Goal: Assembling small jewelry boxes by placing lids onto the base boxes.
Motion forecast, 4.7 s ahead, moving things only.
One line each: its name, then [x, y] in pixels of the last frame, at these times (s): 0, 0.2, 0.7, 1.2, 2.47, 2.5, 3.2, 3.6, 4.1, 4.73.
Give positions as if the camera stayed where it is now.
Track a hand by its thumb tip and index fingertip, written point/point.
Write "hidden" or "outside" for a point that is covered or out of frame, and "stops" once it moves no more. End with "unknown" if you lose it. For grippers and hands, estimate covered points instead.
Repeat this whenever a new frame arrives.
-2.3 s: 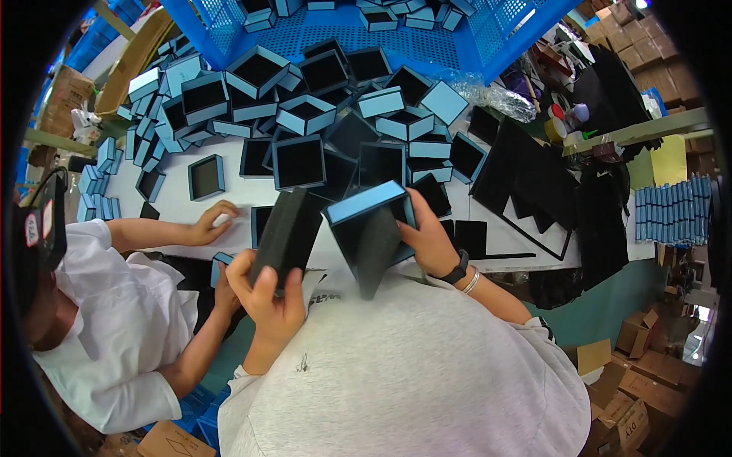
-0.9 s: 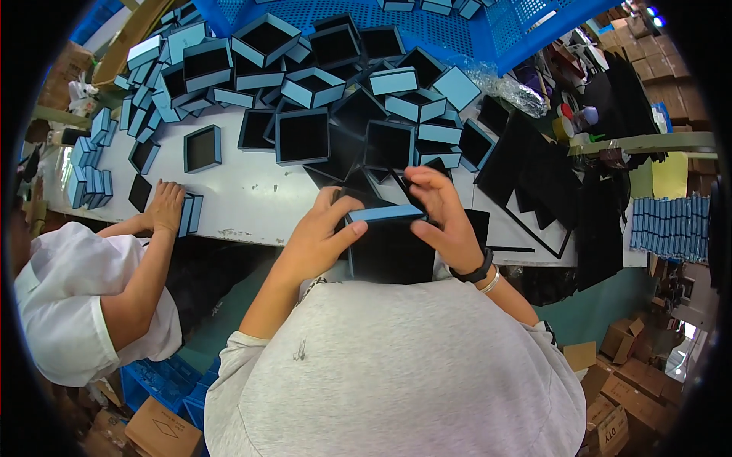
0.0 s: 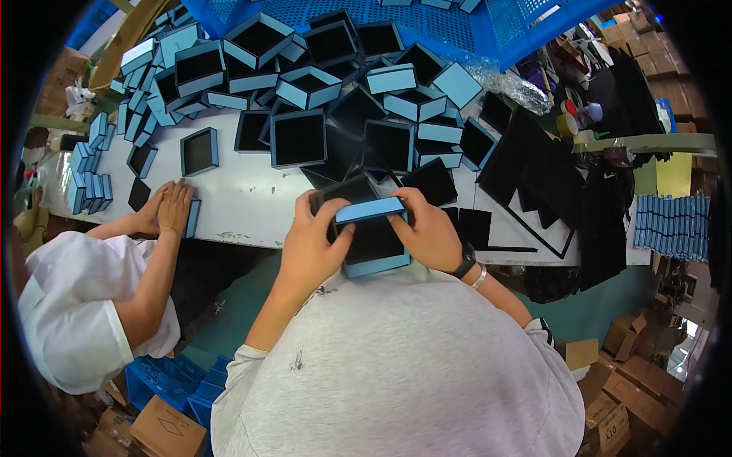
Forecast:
light blue box with black lining: [373, 238] [313, 221] [163, 180] [163, 180] [163, 180] [163, 180] hidden hidden hidden hidden
stack of black foam pads: [345, 192] [275, 198] [203, 190] [275, 169] [258, 214] [255, 213] [240, 171] [275, 130] [273, 125] [280, 126]
light blue box with black lining: hidden hidden hidden hidden [325, 166] [319, 161] [310, 54] stops
left hand: [351, 232]/[349, 207] [285, 221]/[278, 205] [217, 204]/[199, 194] [273, 195]/[261, 174] [224, 192]/[236, 184] [218, 194]/[230, 185] [211, 151]/[228, 151] [242, 120]/[253, 127] [241, 117]/[252, 122] [249, 119]/[259, 123]
right hand: [392, 221]/[399, 193] [397, 234]/[403, 188] [468, 170]/[469, 169] [445, 140]/[447, 150] [364, 154]/[330, 167] [354, 152]/[325, 163] outside outside outside outside

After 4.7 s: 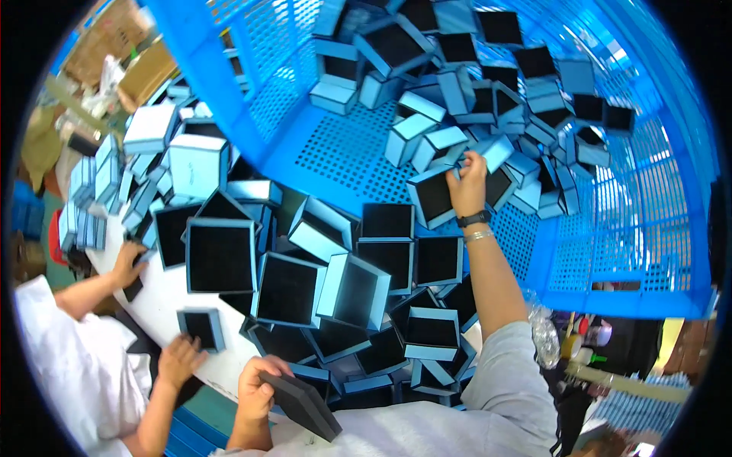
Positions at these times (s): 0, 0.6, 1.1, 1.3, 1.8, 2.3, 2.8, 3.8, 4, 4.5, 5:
stack of black foam pads: [300, 404] [313, 403] outside outside [320, 435] [374, 447] [384, 435] [370, 420] [379, 423] [339, 425] [353, 427]
pair of light blue boxes: [489, 158] [463, 179] outside outside [402, 440] outside [392, 444] [413, 443] [417, 441] [400, 432] [401, 428]
left hand: [268, 388]/[276, 373] [281, 399]/[281, 382] outside outside outside/[308, 446] outside/[367, 456] outside/[382, 444] [366, 435]/[360, 425] [381, 439]/[377, 428] [350, 433]/[346, 426] [356, 445]/[359, 436]
right hand: [450, 172]/[461, 145] [492, 170]/[480, 133] [495, 445]/[493, 432] outside [415, 430]/[419, 420] outside/[411, 448] outside/[408, 439] [435, 452]/[445, 440] [431, 449]/[444, 437] [408, 439]/[430, 422] [416, 429]/[423, 421]

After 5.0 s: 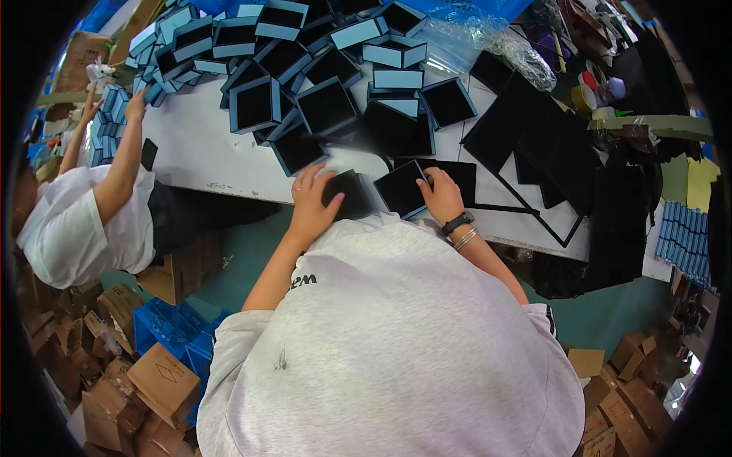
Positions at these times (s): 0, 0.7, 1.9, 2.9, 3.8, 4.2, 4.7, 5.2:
stack of black foam pads: [347, 194] [339, 203] [295, 157] stops
pair of light blue boxes: [403, 189] [402, 189] [418, 177] [345, 172] stops
left hand: [342, 198]/[338, 179] [347, 222]/[349, 204] [354, 200]/[345, 169] [295, 166]/[292, 155] unknown
right hand: [418, 183]/[425, 174] [421, 181]/[426, 173] [441, 182]/[453, 176] [390, 191]/[388, 185] [416, 165]/[418, 180] [414, 170]/[415, 184] [412, 162]/[410, 170] [404, 148]/[419, 139]

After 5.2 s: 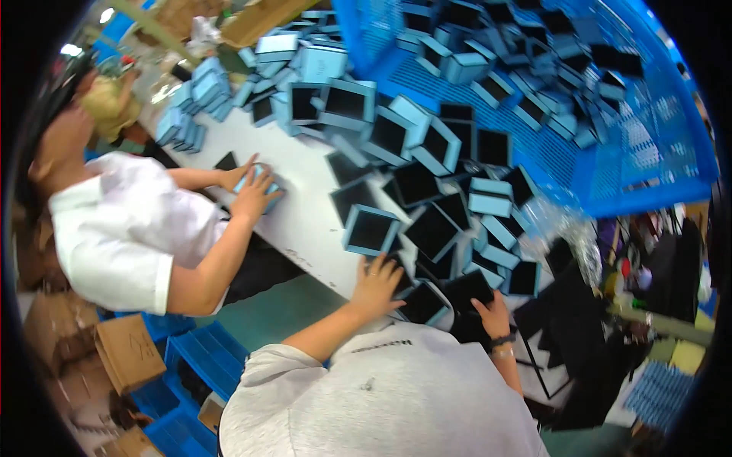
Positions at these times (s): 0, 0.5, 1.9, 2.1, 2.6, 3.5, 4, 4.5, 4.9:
black square foam pad: [467, 291] [483, 299] [439, 292] [445, 291] [381, 242] [407, 284] [429, 298] [442, 324] [479, 299]
black foam offcut strip: [469, 326] [469, 326] [466, 323] [505, 337] [550, 339] hidden hidden hidden hidden
left hand: [401, 303]/[400, 270] [399, 270]/[397, 259] [433, 288]/[437, 284] [438, 295]/[442, 285] [406, 266]/[401, 263] [400, 291]/[390, 290] [420, 308]/[419, 290] [429, 329]/[432, 311] [423, 323]/[426, 311]
right hand: [474, 301]/[486, 295] [500, 301]/[504, 286] [472, 339]/[470, 331] [514, 316]/[516, 309] [595, 345]/[595, 341] [574, 313]/[582, 309] [538, 310]/[542, 304] [465, 334]/[464, 320] [482, 318]/[483, 312]

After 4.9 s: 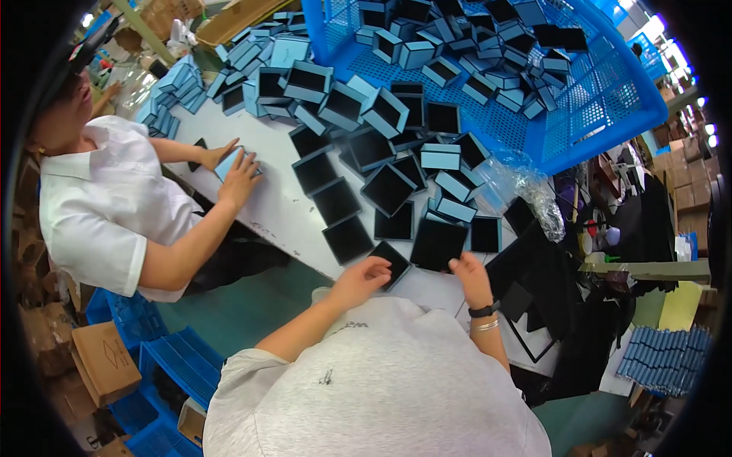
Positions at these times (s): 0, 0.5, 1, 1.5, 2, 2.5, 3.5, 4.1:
black square foam pad: [438, 244] [514, 163] [509, 162] [494, 159] [445, 200] [413, 270] hidden hidden
light blue box with black lining: [440, 71] [440, 71] [434, 70] [472, 136] [448, 192] [417, 268] hidden hidden
light blue box with black lining: [478, 88] [478, 88] [478, 88] [478, 88] [478, 88] [478, 88] [478, 88] [486, 140]
left hand: [386, 278]/[388, 266] [418, 147]/[418, 134] [435, 88]/[426, 81] [451, 178]/[451, 173] [425, 234]/[424, 233] [401, 257]/[395, 234] [458, 100]/[462, 84] [460, 164]/[458, 151]
right hand: [446, 269]/[446, 264] [522, 181]/[522, 180] [519, 178]/[518, 176] [516, 176]/[513, 173] [473, 215]/[463, 201] [426, 276]/[430, 257] [512, 228]/[529, 216] [519, 215]/[530, 211]

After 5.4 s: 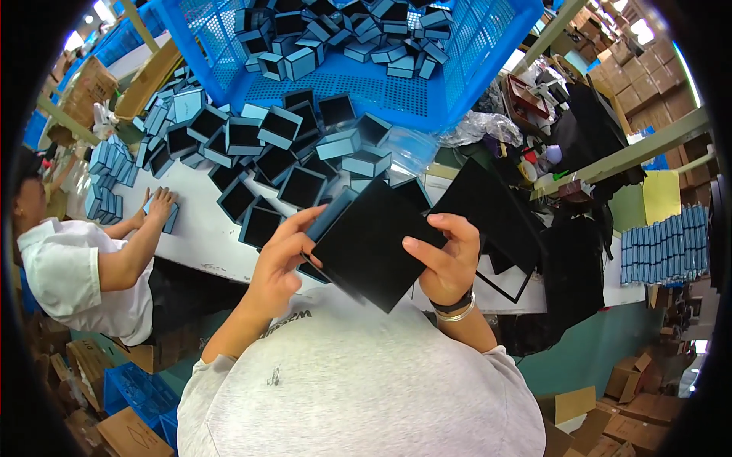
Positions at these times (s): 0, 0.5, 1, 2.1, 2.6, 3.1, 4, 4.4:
light blue box with black lining: [332, 223] [345, 256] [323, 266] [346, 265] [349, 266] [343, 277] [322, 251] [322, 251]
black square foam pad: [377, 243] [363, 290] [352, 283] [351, 273] [354, 276] [348, 280] [322, 251] [322, 251]
black square foam pad: [412, 144] [412, 144] [412, 144] [412, 144] [412, 144] [412, 144] [301, 198] [314, 193]
left hand: [306, 280]/[318, 264] [347, 293]/[339, 271] [338, 289]/[333, 276] [328, 281]/[320, 253] [321, 276]/[320, 265] [328, 273]/[326, 253] [300, 201]/[278, 197] [303, 183]/[294, 188]
right hand: [408, 250]/[401, 247] [380, 301]/[349, 269] [418, 221]/[444, 170] [375, 276]/[390, 263] [366, 276]/[369, 224] [364, 289]/[363, 259] [350, 218]/[349, 211] [323, 183]/[329, 177]

